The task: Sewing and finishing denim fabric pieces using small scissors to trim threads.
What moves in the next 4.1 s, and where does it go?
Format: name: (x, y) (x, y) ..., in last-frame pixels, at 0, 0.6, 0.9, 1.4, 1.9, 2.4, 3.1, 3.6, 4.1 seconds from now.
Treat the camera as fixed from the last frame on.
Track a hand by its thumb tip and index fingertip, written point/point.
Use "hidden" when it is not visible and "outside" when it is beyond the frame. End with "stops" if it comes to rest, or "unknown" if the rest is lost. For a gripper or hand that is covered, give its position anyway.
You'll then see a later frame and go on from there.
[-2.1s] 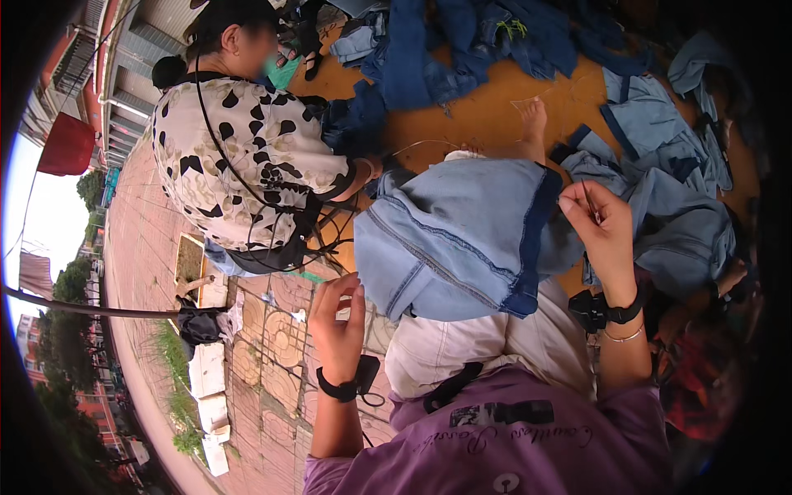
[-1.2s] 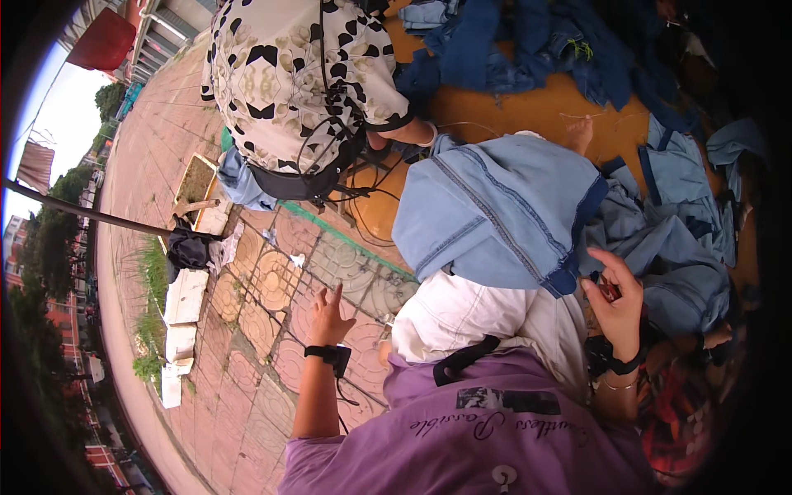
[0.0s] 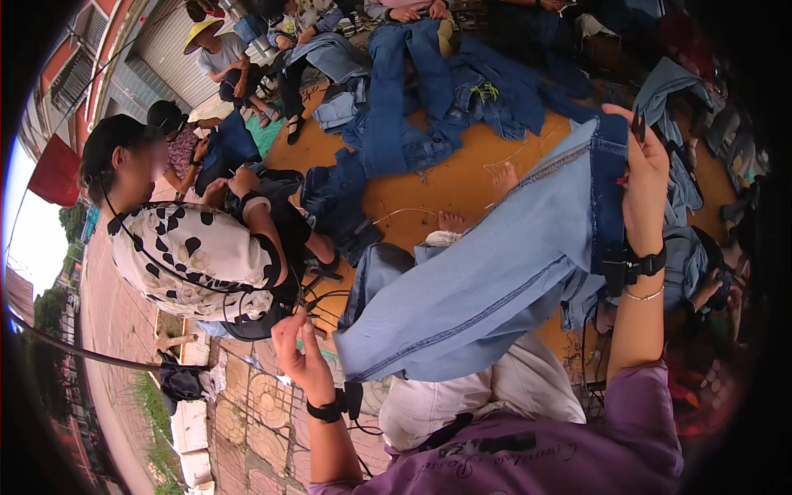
light blue inside-out jeans: (476, 285) (456, 289) (457, 285) (473, 284) (461, 271) (447, 289) (460, 280) stops
small red thread snips: (637, 127) (572, 256) (556, 259) (616, 204) (577, 148) (561, 272) (589, 180) (605, 174) (618, 165)
left hand: (306, 327)/(304, 314) (423, 359)/(414, 340) (412, 344)/(407, 337) (330, 284)/(333, 291) (359, 238)/(361, 228) (332, 334)/(326, 325) (343, 270)/(339, 253) (350, 250)/(350, 231) (381, 278)/(378, 270)
right hand: (620, 126)/(607, 111) (557, 259)/(555, 251) (544, 263)/(544, 254) (597, 196)/(597, 194) (562, 141)/(559, 135) (549, 283)/(544, 270) (574, 182)/(574, 183) (589, 173)/(588, 173) (604, 163)/(602, 164)

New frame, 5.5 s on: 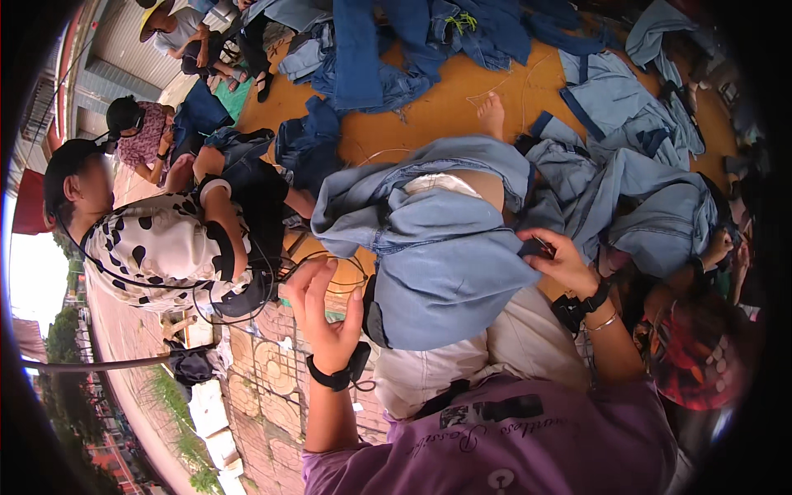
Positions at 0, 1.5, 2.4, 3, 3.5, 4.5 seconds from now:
light blue inside-out jeans: (433, 241) (433, 180) (470, 115) (439, 161) (464, 170) (416, 210)
small red thread snips: (544, 249) (551, 205) (630, 45) (534, 151) (549, 165) (511, 239)
left hand: (360, 287)/(339, 260) (304, 198)/(305, 198) (350, 137)/(362, 137) (379, 195)/(381, 175) (379, 238)/(378, 233) (223, 301)/(230, 297)
right hand: (528, 260)/(523, 238) (538, 202)/(539, 200) (619, 30)/(612, 26) (522, 145)/(516, 149) (537, 160)/(531, 159) (484, 236)/(482, 222)

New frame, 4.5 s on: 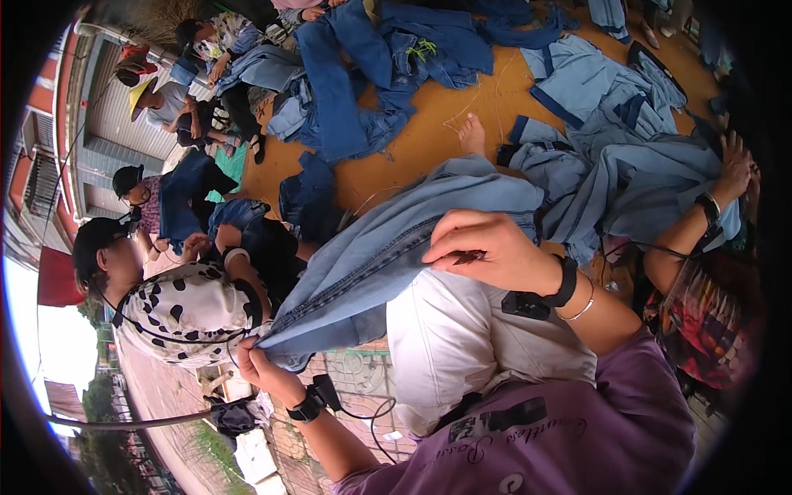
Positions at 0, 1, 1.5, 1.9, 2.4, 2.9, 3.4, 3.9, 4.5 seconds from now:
light blue inside-out jeans: (390, 247) (449, 233) (448, 231) (441, 236) (426, 242) (372, 256) (415, 232) (445, 246) (426, 264)
small red thread snips: (465, 256) (541, 221) (541, 249) (551, 224) (559, 162) (535, 169) (542, 153) (520, 316) (522, 288)
left hand: (253, 346)/(258, 342) (381, 280)/(367, 261) (401, 286)/(397, 265) (303, 267)/(302, 258) (298, 331)/(300, 326) (467, 230)/(454, 202) (495, 286)/(492, 276) (425, 285)/(419, 260) (396, 316)/(384, 301)
right hand: (441, 259)/(436, 248) (527, 222)/(524, 219) (537, 240)/(532, 243) (539, 225)/(536, 223) (533, 170)/(535, 165) (500, 174)/(504, 172) (512, 161)/(515, 158) (498, 322)/(502, 315) (502, 296)/(503, 296)

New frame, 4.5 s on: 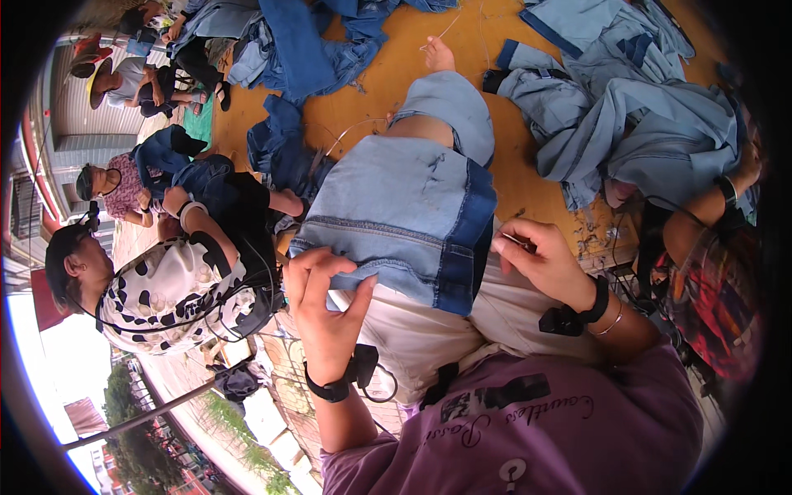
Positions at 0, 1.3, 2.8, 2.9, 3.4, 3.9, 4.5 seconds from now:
light blue inside-out jeans: (398, 217) (387, 227) (370, 227) (368, 225) (368, 225) (366, 222) (356, 232)
small red thread snips: (520, 243) (536, 197) (480, 270) (480, 253) (446, 272) (447, 268) (529, 191)
left hand: (366, 282)/(348, 268) (366, 282)/(347, 275) (424, 291)/(420, 277) (424, 289)/(417, 275) (426, 284)/(421, 271) (425, 285)/(420, 265) (289, 304)/(275, 291)
right hand: (494, 253)/(496, 252) (505, 205)/(506, 206) (458, 282)/(457, 249) (476, 270)/(473, 240) (452, 279)/(457, 261) (449, 273)/(456, 262) (505, 185)/(511, 171)

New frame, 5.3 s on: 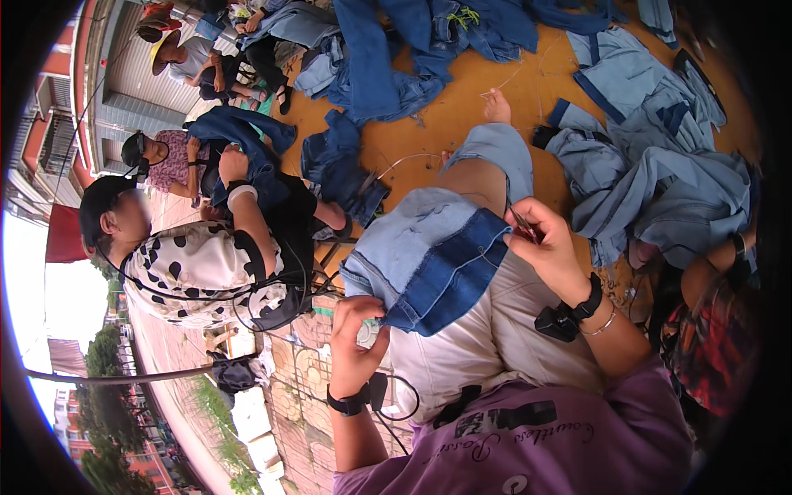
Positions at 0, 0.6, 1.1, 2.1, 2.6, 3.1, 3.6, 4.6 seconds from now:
light blue inside-out jeans: (423, 254) (379, 242) (330, 218) (348, 327) (338, 343) (332, 360) (331, 363) (376, 315)
small red thread snips: (525, 226) (507, 161) (418, 135) (402, 359) (405, 379) (420, 314) (383, 338) (413, 278)
left hand: (383, 328)/(380, 313) (293, 281)/(308, 259) (247, 259)/(263, 226) (313, 296)/(313, 284) (290, 341)/(302, 340) (271, 368)/(285, 368) (270, 356)/(279, 351) (385, 312)/(383, 308)
right hand: (505, 242)/(509, 225) (499, 176)/(489, 163) (406, 159)/(392, 141) (394, 343)/(386, 340) (401, 357)/(395, 356) (407, 318)/(386, 310) (365, 345)/(360, 334) (387, 287)/(391, 284)

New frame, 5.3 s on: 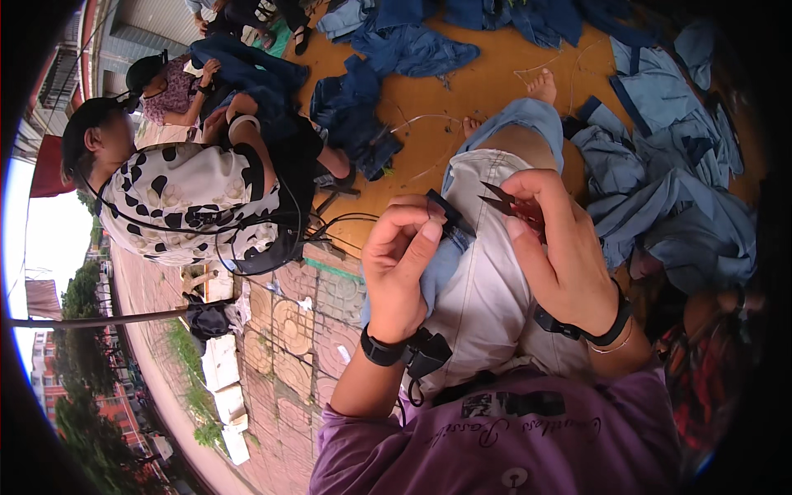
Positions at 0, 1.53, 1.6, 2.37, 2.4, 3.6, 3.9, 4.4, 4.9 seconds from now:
light blue inside-out jeans: (443, 257) (454, 249) (456, 252) (420, 233) (418, 235) (215, 329) (212, 308) (273, 246) (355, 239)
small red thread snips: (512, 207) (526, 206) (512, 209) (629, 209) (625, 208) (377, 42) (399, 147) (380, 121) (389, 146)
left hand: (439, 230)/(433, 222) (419, 219)/(432, 203) (423, 221)/(440, 202) (443, 253)/(433, 237) (435, 249)/(425, 237) (49, 287)/(50, 244) (54, 296)/(56, 257) (141, 259)/(148, 249) (334, 209)/(312, 188)
right hand: (513, 221)/(514, 185) (512, 207)/(521, 162) (487, 225)/(487, 176) (619, 202)/(628, 206) (617, 204)/(626, 210) (309, 85)/(323, 91) (378, 168)/(378, 167) (330, 146)/(324, 153) (336, 176)/(336, 180)

